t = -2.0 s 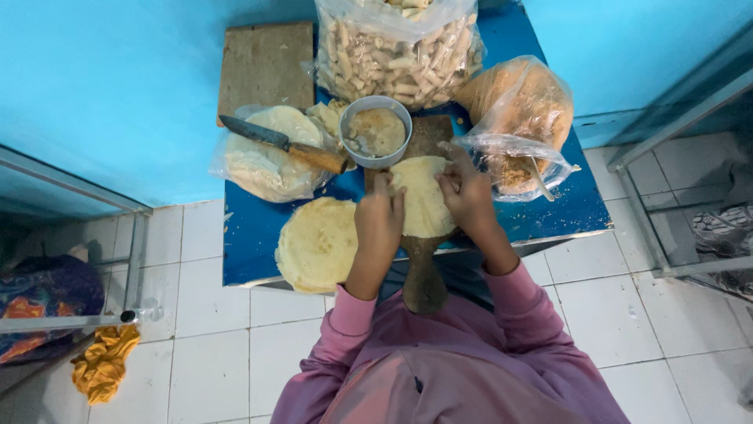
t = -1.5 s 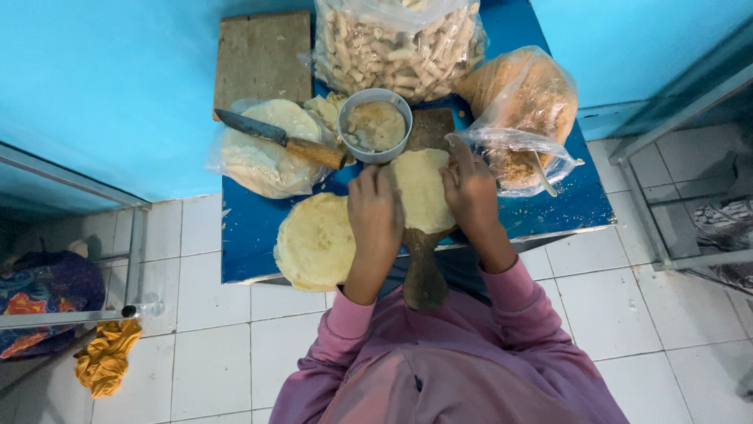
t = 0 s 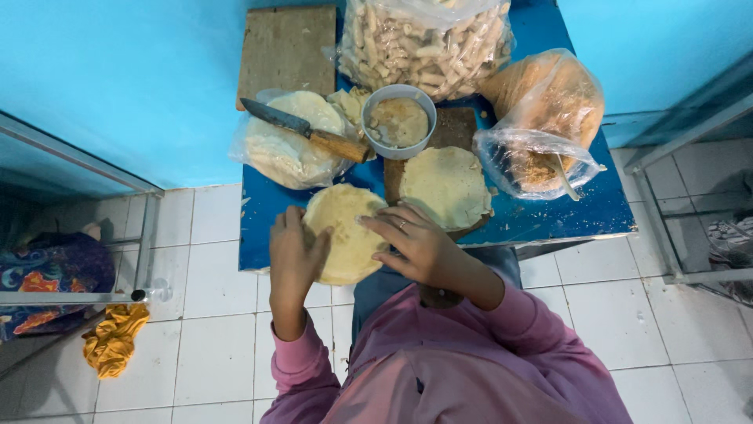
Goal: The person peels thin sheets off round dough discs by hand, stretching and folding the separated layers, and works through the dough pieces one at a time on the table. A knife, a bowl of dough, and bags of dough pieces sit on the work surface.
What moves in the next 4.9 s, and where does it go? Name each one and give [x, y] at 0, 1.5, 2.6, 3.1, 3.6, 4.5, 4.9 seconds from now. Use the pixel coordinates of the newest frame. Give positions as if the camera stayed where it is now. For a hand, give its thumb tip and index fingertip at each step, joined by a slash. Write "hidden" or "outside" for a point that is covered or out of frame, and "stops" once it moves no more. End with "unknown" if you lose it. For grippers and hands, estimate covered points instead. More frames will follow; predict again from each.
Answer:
stack of round dough sheets: [345, 233] [370, 236] [369, 232] [368, 233] [362, 234] [375, 254] [352, 244]
thin round dough sheet: hidden hidden hidden hidden [384, 218] [408, 246] [423, 235]
left hand: [331, 231]/[305, 214] [373, 252]/[350, 229] [386, 268]/[349, 229] [374, 263]/[347, 228] [371, 258]/[336, 212] [369, 253]/[345, 216] [321, 247]/[302, 214]
right hand: [376, 260]/[364, 218] [396, 274]/[401, 214] [391, 264]/[399, 218] [391, 268]/[396, 207] [391, 240]/[396, 183] [394, 231]/[417, 165] [443, 216]/[456, 165]

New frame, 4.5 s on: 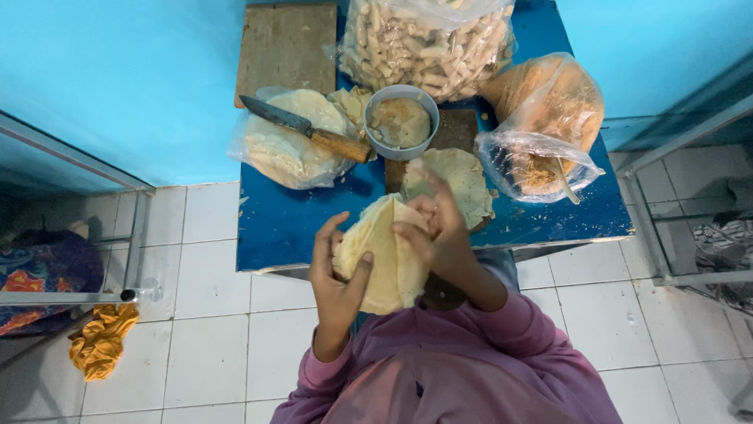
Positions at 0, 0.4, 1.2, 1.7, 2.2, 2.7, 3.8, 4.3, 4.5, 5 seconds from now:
stack of round dough sheets: [374, 256] [351, 245] [311, 257] [317, 257] [322, 257] [341, 258] [414, 236] stops
thin round dough sheet: [409, 247] [424, 237] [446, 191] [441, 190] [440, 190] [447, 184] stops
left hand: [368, 254]/[345, 216] [320, 248]/[301, 214] [269, 265]/[253, 231] [278, 265]/[262, 231] [285, 263]/[268, 229] [310, 257]/[292, 224] [411, 265]/[382, 221] [411, 261]/[376, 218] [407, 261]/[371, 216] [415, 250]/[375, 215]
right hand: [393, 232]/[417, 166] [443, 217]/[456, 167] [428, 196]/[419, 158] [422, 189]/[428, 166] [450, 180]/[439, 152] [456, 217]/[451, 187] [423, 267]/[443, 232] [429, 261]/[444, 225] [447, 241]/[464, 201] [417, 247]/[434, 204]

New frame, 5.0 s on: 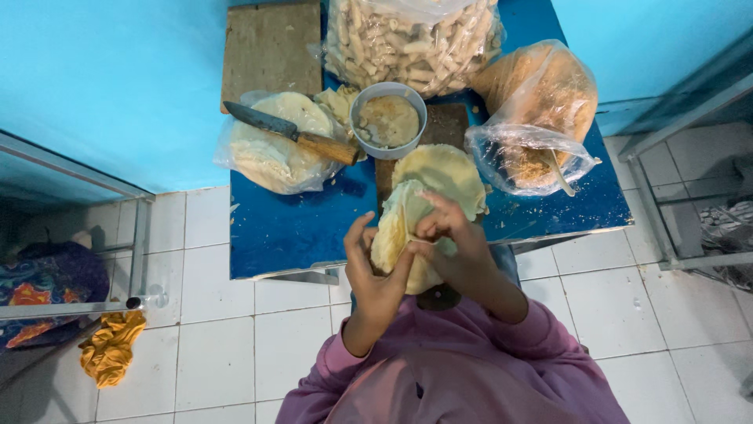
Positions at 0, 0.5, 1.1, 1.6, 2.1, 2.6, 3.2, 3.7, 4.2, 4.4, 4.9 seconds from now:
stack of round dough sheets: [404, 236] [398, 235] [363, 245] [324, 252] [315, 254] [324, 255] [334, 256] [384, 241] [386, 244] [357, 254] [329, 247]
thin round dough sheet: hidden [426, 235] [459, 224] [498, 185] [428, 182] [429, 184] [435, 182] [435, 182] [435, 182] [435, 182] hidden
thin round dough sheet: hidden hidden hidden hidden hidden hidden hidden hidden [425, 211] [461, 216] [438, 184]
left hand: [411, 248]/[369, 215] [399, 234]/[364, 203] [341, 244]/[309, 217] [289, 251]/[263, 222] [281, 255]/[254, 230] [292, 254]/[262, 226] [303, 253]/[275, 227] [372, 256]/[347, 221] [367, 253]/[341, 224] [322, 259]/[300, 227] [301, 258]/[272, 232]
right hand: [413, 245]/[427, 202] [449, 223]/[465, 171] [498, 212]/[510, 158] [533, 146]/[545, 129] [422, 220]/[417, 177] [444, 204]/[434, 181] [483, 208]/[482, 183] [395, 291]/[408, 227] [456, 222]/[461, 181] [510, 202]/[505, 165] [430, 213]/[416, 181]

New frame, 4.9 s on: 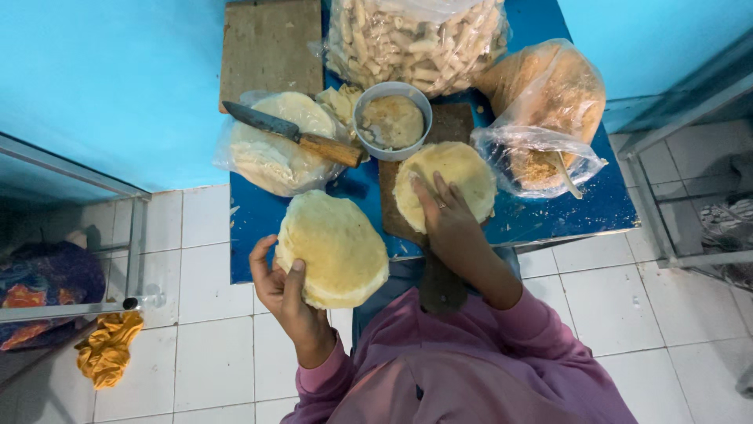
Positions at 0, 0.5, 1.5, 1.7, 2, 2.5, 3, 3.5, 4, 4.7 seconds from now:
stack of round dough sheets: [332, 250] [356, 251] [396, 233] [396, 232] [399, 233] [392, 233] [391, 236] [325, 239] [311, 237] [311, 237]
thin round dough sheet: hidden hidden hidden hidden hidden hidden [411, 244] [463, 217] [448, 249] [418, 238]
left hand: [303, 261]/[273, 235] [333, 260]/[303, 231] [393, 256]/[368, 224] [395, 257]/[369, 223] [406, 272]/[369, 222] [393, 251]/[352, 221] [397, 248]/[361, 227] [300, 232]/[272, 211] [404, 259]/[409, 238] [423, 245]/[419, 237]
right hand: [433, 214]/[419, 181] [415, 233]/[420, 194] [407, 276]/[429, 242] [410, 269]/[419, 238] [414, 263]/[438, 218] [428, 242]/[450, 201] [406, 235]/[438, 188] [492, 195]/[528, 150] [475, 228]/[492, 170] [443, 256]/[462, 208]

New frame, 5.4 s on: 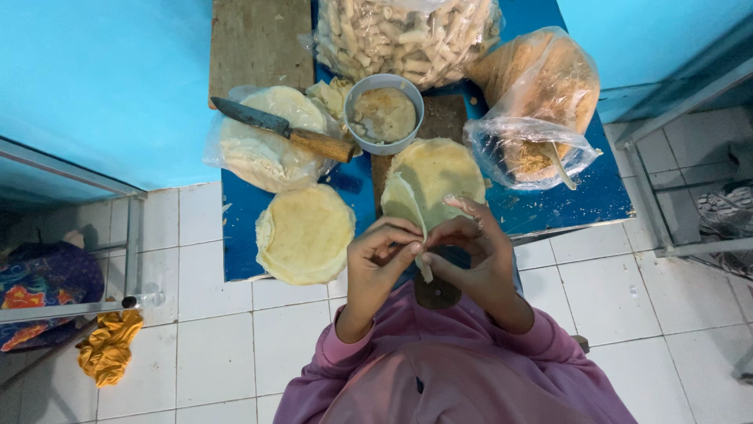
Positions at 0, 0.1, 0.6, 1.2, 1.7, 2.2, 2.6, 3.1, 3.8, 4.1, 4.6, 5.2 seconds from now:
thin round dough sheet: [414, 226] [414, 226] [400, 224] [410, 217] [410, 230] [411, 225] [421, 237] [423, 244] [456, 208] [525, 237] [430, 257] [433, 198]
thin round dough sheet: hidden hidden hidden hidden hidden hidden [397, 249] [411, 256] [355, 229] [303, 242] [396, 281] [377, 223]
left hand: [418, 246]/[417, 241] [417, 245]/[419, 243] [389, 223]/[389, 223] [424, 256]/[414, 245] [417, 254]/[411, 250] [405, 255]/[401, 253] [363, 251]/[370, 246] [400, 241]/[398, 236] [309, 228]/[310, 219] [273, 242]/[274, 223] [428, 260]/[424, 254] [398, 173]/[387, 173]
right hand: [428, 260]/[449, 201] [428, 255]/[451, 201] [409, 267]/[422, 212] [434, 252]/[452, 196] [433, 252]/[448, 201] [420, 263]/[439, 194] [449, 237]/[472, 172] [431, 243]/[450, 203] [508, 208]/[536, 168] [532, 203]/[559, 167] [470, 238]/[481, 191] [468, 167]/[482, 119]

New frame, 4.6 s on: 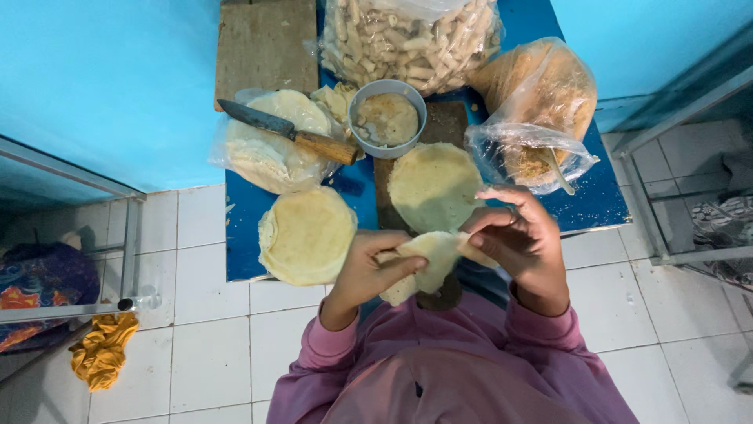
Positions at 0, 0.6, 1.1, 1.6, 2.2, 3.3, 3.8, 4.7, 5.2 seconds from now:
stack of round dough sheets: [307, 234] [307, 234] [307, 234] [307, 234] [307, 234] [307, 234] [311, 235] [407, 235] [405, 237]
thin round dough sheet: [431, 259] [434, 201] [437, 188] [437, 192] [437, 192] hidden hidden hidden hidden
thin round dough sheet: [397, 283] [378, 226] [383, 209] [388, 191] [435, 158] [436, 186] stops
left hand: [428, 263]/[425, 257] [399, 177]/[389, 177] [400, 163]/[394, 164] [392, 195]/[394, 164] [402, 162]/[408, 140] [309, 218]/[270, 203] [286, 228]/[265, 224] [384, 240]/[389, 241] [381, 244]/[383, 241]
right hand: [470, 241]/[482, 195] [468, 172]/[483, 125] [466, 158]/[474, 116] [452, 172]/[469, 127] [468, 162]/[473, 117] [492, 212]/[480, 194] [448, 223]/[436, 214] [399, 268]/[420, 231] [437, 237]/[452, 199]

